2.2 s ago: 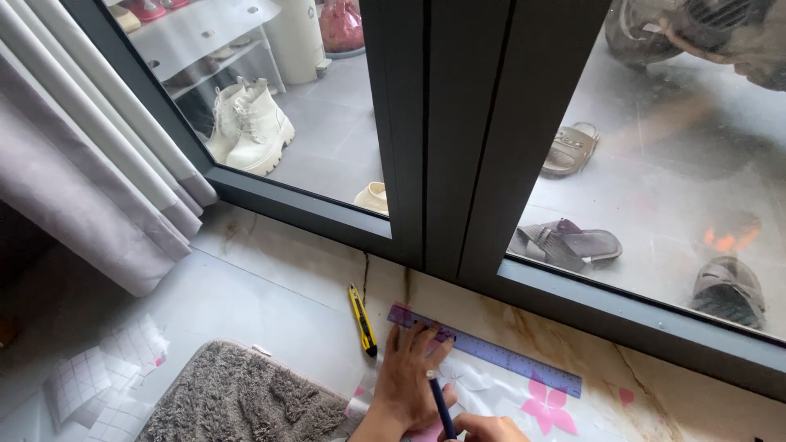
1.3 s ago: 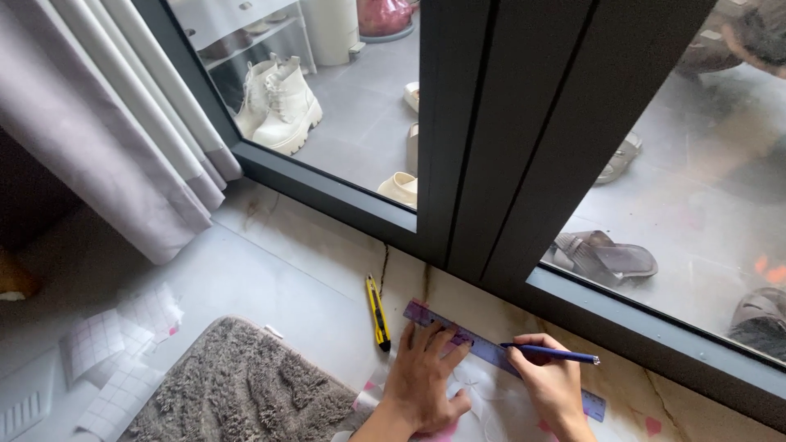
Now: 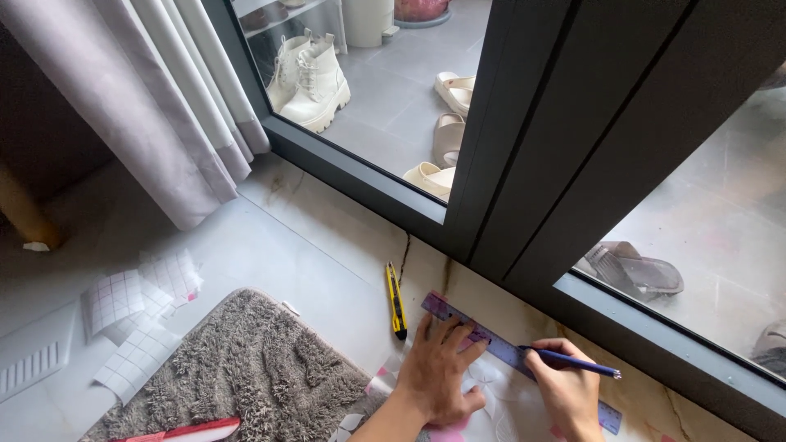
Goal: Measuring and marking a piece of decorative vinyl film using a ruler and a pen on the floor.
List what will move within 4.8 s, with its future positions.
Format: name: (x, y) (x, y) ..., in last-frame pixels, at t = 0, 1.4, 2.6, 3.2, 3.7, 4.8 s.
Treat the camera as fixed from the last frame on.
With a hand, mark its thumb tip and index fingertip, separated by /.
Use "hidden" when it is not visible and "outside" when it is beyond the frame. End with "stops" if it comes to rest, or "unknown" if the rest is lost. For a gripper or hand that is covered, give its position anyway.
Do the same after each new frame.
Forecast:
translucent purple ruler: (513, 356) (474, 367) (483, 377) stops
left hand: (477, 391)/(483, 345) (482, 383)/(477, 349) (482, 394)/(497, 359) stops

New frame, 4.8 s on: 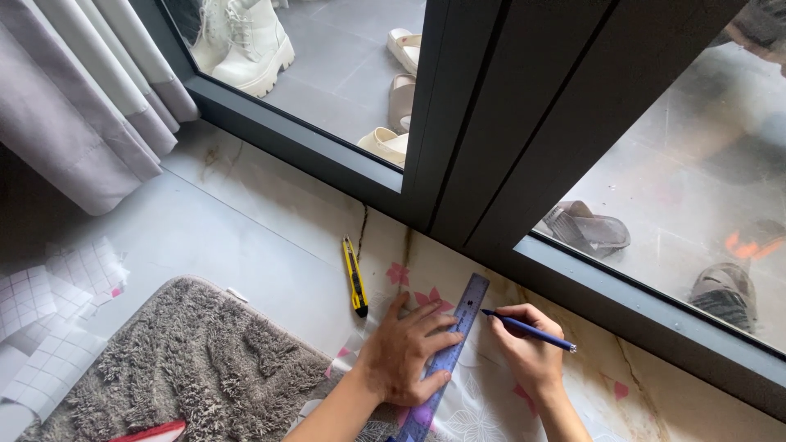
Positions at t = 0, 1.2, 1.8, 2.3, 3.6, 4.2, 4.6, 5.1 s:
right hand: (492, 324)/(495, 315) (491, 324)/(494, 317) (491, 325)/(493, 318) (493, 323)/(496, 316) (490, 323)/(492, 316) (488, 330)/(490, 323) (489, 337)/(485, 327) (487, 338)/(485, 329)

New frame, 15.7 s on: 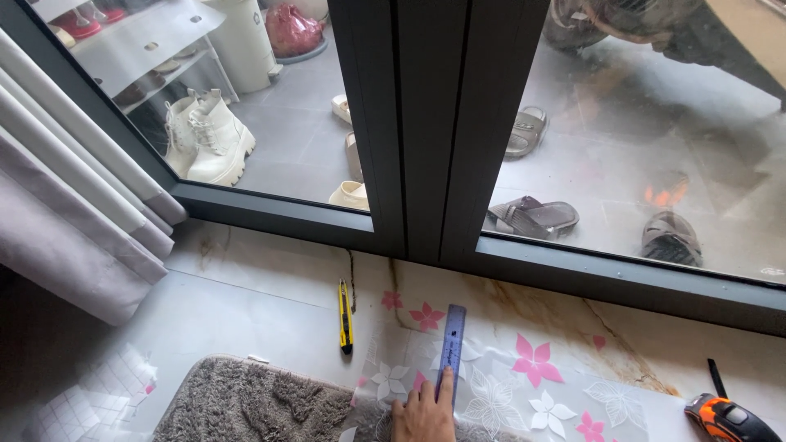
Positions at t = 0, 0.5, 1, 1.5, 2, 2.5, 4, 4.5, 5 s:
dark blue pen: hidden (564, 352) (511, 330) (517, 331) (513, 334) (509, 336) stops

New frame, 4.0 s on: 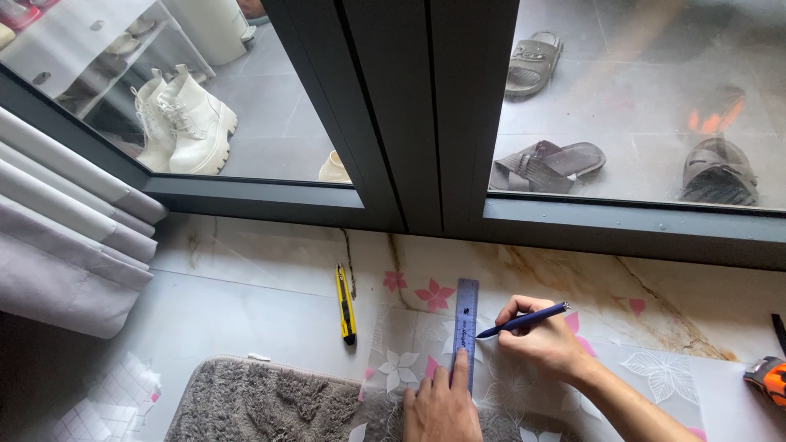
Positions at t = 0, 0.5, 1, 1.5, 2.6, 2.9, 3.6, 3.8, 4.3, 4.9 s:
left hand: (465, 395)/(460, 350) (468, 396)/(458, 350) (463, 398)/(454, 350) (464, 396)/(456, 350) (466, 394)/(455, 347) (461, 390)/(462, 349) (461, 368)/(460, 352) (461, 377)/(462, 352) (458, 373)/(463, 352) (462, 384)/(464, 351)

